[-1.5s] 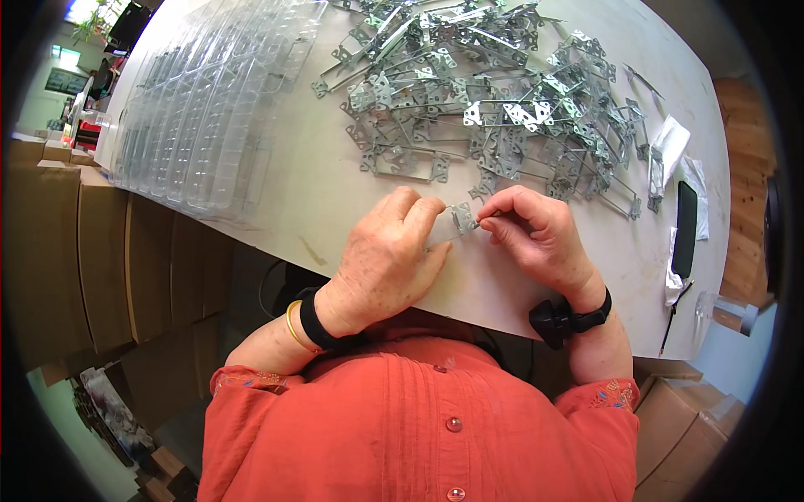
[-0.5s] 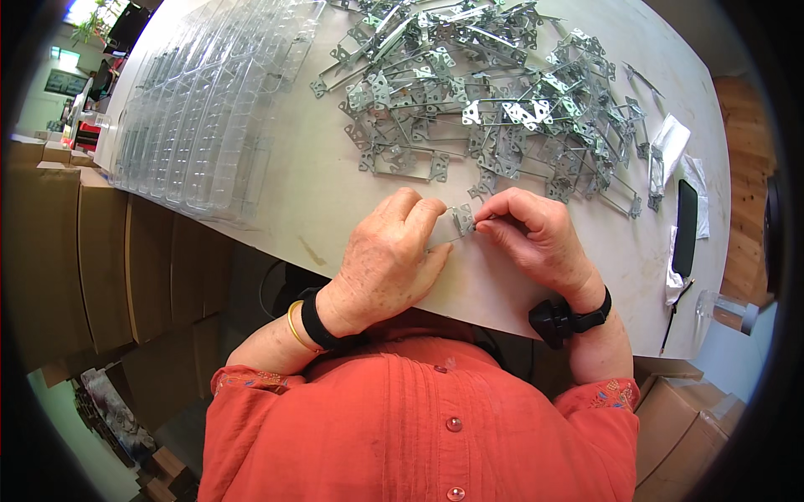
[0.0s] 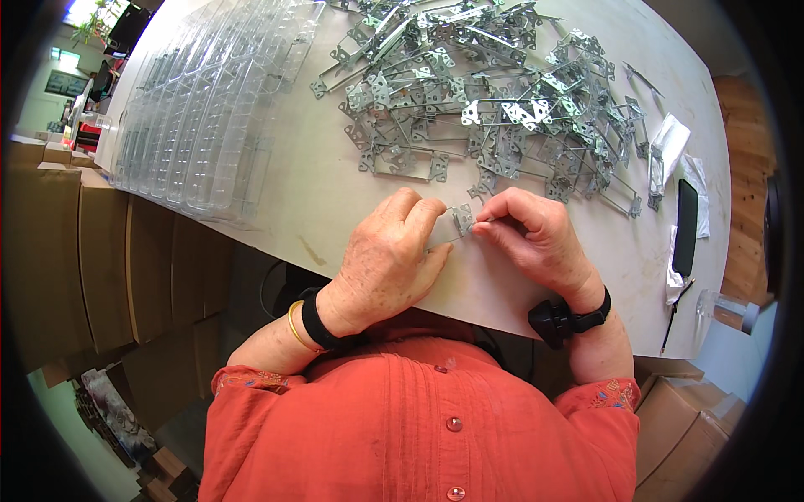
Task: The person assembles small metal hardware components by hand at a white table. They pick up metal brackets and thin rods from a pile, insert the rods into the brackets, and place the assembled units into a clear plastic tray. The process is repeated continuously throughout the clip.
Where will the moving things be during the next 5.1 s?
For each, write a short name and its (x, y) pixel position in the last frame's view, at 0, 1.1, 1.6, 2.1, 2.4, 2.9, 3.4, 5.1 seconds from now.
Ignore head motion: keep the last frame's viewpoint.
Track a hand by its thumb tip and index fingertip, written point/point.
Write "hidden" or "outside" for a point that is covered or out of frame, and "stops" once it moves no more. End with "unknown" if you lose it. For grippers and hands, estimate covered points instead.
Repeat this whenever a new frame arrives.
metal bracket frame: hidden (418, 236) (401, 234) (404, 234) (385, 232) (177, 151) (97, 159) (134, 149)
thin metal rod tool: (485, 221) (495, 207) (495, 207) (503, 204) (500, 202) (493, 219) (499, 224) (513, 223)
right hand: (482, 229)/(486, 219) (493, 208)/(499, 202) (495, 206)/(499, 201) (503, 203)/(508, 201) (504, 200)/(509, 196) (496, 217)/(500, 213) (506, 220)/(509, 217) (515, 209)/(527, 211)

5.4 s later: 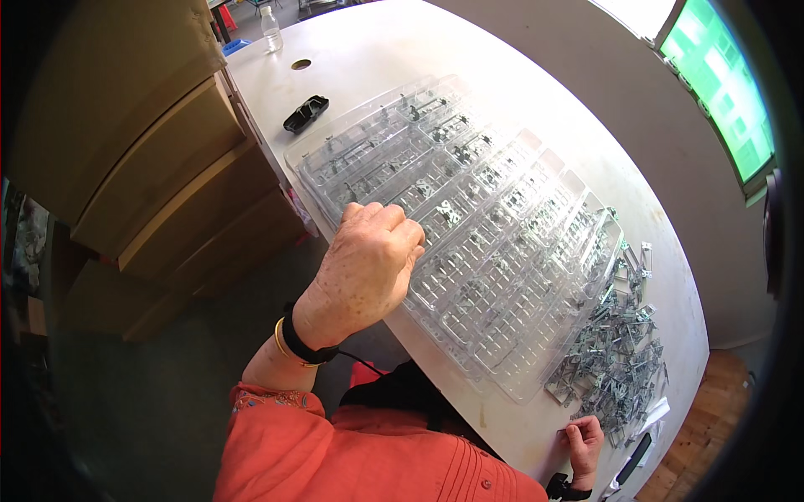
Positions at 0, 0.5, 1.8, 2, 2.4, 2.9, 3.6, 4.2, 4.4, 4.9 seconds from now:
thin metal rod tool: (563, 430) (563, 430) (563, 429) (563, 428) (562, 428) (562, 428) (559, 425) (564, 436) (571, 437) (582, 456)
left hand: (417, 250)/(418, 245) (411, 250)/(418, 249) (360, 219)/(380, 213) (341, 232)/(366, 227) (334, 245)/(359, 243) (335, 251)/(358, 252) (415, 346)/(445, 354) (530, 430)/(546, 436) (535, 429)/(547, 434) (533, 416)/(546, 421)
right hand: (570, 424)/(574, 426) (570, 423)/(573, 426) (570, 423)/(574, 426) (570, 423)/(574, 426) (570, 422)/(574, 425) (569, 422)/(573, 425) (565, 423)/(568, 425) (566, 435)/(570, 434) (573, 437)/(577, 436) (578, 457)/(587, 456)

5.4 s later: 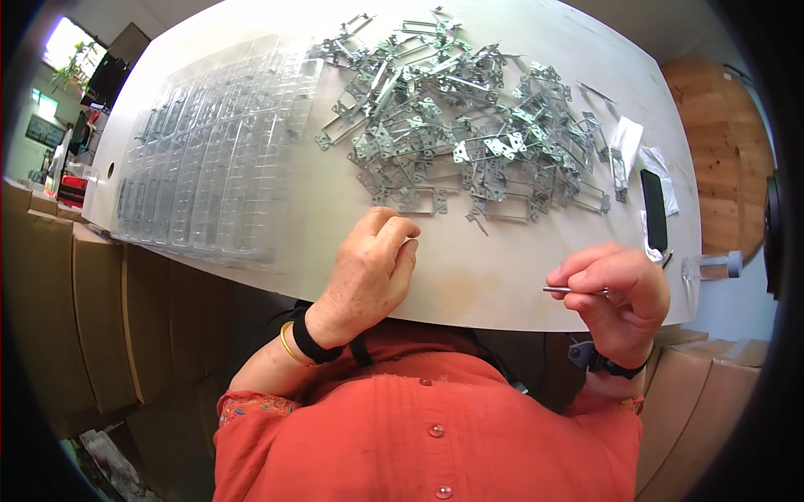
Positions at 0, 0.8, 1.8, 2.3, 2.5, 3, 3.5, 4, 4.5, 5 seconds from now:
thin metal rod tool: (572, 290) (514, 208) (512, 207) (510, 210) (509, 209) (497, 222) (490, 229) stops
metal bracket frame: (412, 200) (419, 200) (452, 239) (445, 252) (448, 244) (450, 263) (437, 254) stops
left hand: (409, 243)/(414, 233) (405, 201)/(401, 183) (438, 275)/(448, 247) (427, 275)/(437, 262) (427, 269)/(440, 258) (435, 273)/(443, 239) (429, 273)/(433, 237) stops
right hand: (553, 300)/(574, 286) (515, 203)/(516, 199) (515, 205)/(513, 203) (511, 207)/(510, 206) (511, 206)/(509, 205) (499, 223)/(493, 217) (490, 232)/(487, 226) (487, 237)/(484, 227) stops

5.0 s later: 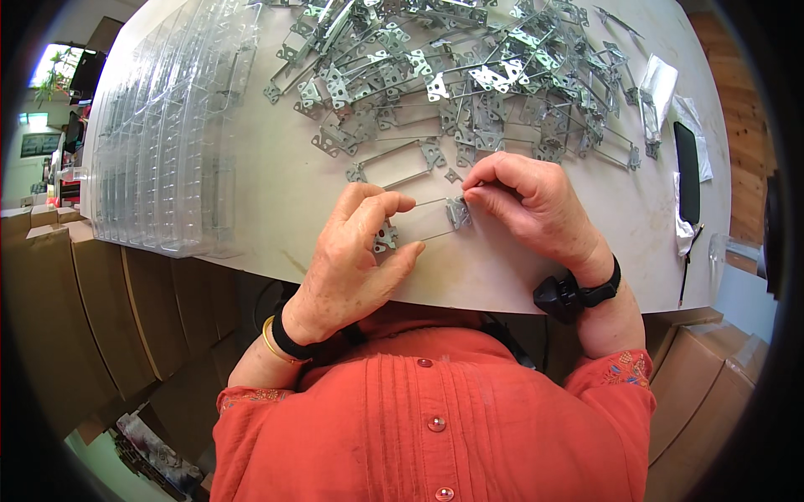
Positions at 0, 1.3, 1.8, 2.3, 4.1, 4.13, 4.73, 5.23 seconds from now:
metal bracket frame: (422, 222) (413, 216) (414, 215) (416, 221) (429, 240) (427, 240) (430, 232) (441, 234)
left hand: (410, 247)/(410, 204) (404, 239)/(399, 197) (405, 240)/(400, 198) (402, 246)/(402, 203) (412, 230)/(425, 184) (413, 230)/(427, 184) (426, 249)/(435, 193) (431, 251)/(446, 206)

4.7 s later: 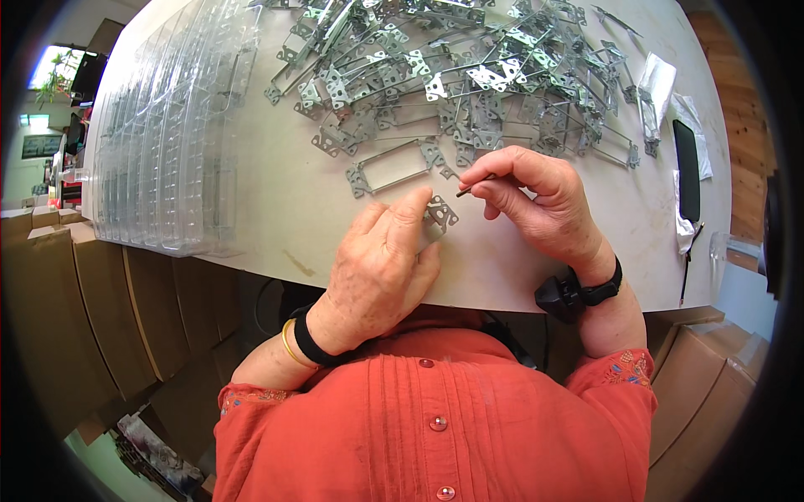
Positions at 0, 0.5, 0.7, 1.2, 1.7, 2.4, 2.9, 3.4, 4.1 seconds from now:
thin metal rod tool: (475, 186) (472, 196) (471, 196) (470, 197) (470, 197) (470, 197) (469, 199) (471, 199) (464, 209)
left hand: (426, 248)/(435, 192) (431, 250)/(445, 205) stops
right hand: (475, 190)/(468, 175) (469, 200)/(467, 190) (468, 201)/(465, 189) (466, 206)/(468, 193) (466, 206)/(467, 194) (464, 206)/(467, 194) (463, 207)/(467, 195) (469, 204)/(468, 191) (461, 216)/(462, 204)

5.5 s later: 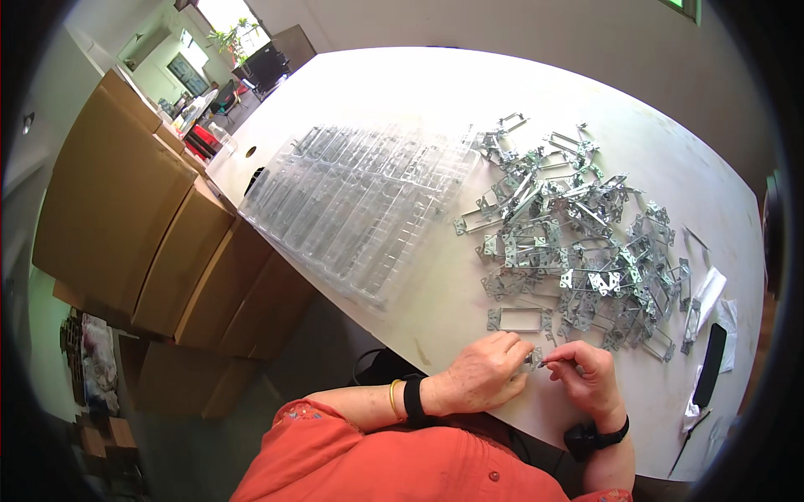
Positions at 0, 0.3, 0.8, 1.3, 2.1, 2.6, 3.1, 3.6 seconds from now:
thin metal rod tool: (550, 363) (551, 363) (550, 363) (553, 364) (572, 347) stops
metal bracket frame: (526, 360) (527, 362) (527, 362) (530, 362) (527, 346) (498, 355) (502, 363) (498, 357)
left hand: (520, 374)/(531, 347) (519, 374)/(530, 347) (519, 374)/(531, 348) (517, 375)/(529, 348) (523, 362)/(533, 322) (481, 372)/(485, 343) (478, 363)/(482, 351) (475, 359)/(472, 356)
right hand: (549, 366)/(552, 359) (550, 366)/(552, 358) (548, 366)/(553, 360) (550, 364)/(557, 358) (571, 348)/(576, 343) (569, 349)/(575, 343) (571, 347)/(576, 343) (578, 343)/(582, 341)

